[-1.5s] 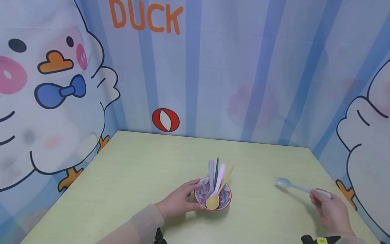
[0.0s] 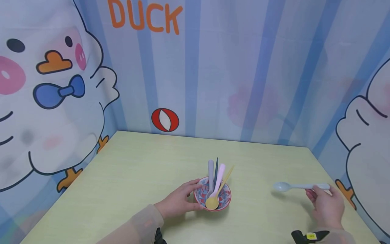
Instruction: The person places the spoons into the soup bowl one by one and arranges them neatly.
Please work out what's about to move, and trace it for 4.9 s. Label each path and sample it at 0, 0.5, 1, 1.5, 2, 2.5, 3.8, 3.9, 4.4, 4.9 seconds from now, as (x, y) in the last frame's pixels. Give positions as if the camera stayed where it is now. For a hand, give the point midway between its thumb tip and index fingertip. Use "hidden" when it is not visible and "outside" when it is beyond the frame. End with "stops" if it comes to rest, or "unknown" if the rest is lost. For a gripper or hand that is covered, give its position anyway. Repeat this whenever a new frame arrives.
light blue plastic spoon: (301, 186) (300, 185) (295, 179) (284, 174) (273, 171) (265, 170) (247, 173) (245, 174) (235, 181) (230, 186)
right hand: (310, 178) (309, 178) (302, 173) (290, 167) (280, 163) (273, 162) (256, 163) (254, 164) (245, 169) (240, 173)

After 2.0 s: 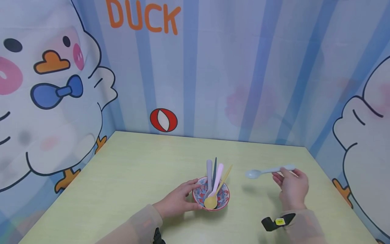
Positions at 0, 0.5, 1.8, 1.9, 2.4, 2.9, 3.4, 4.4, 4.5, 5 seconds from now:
light blue plastic spoon: (271, 170) (263, 169) (246, 173) (243, 173) (233, 180) (229, 186) (226, 189) stops
right hand: (278, 163) (271, 162) (254, 163) (252, 164) (244, 168) (239, 173) (236, 176) (231, 175) stops

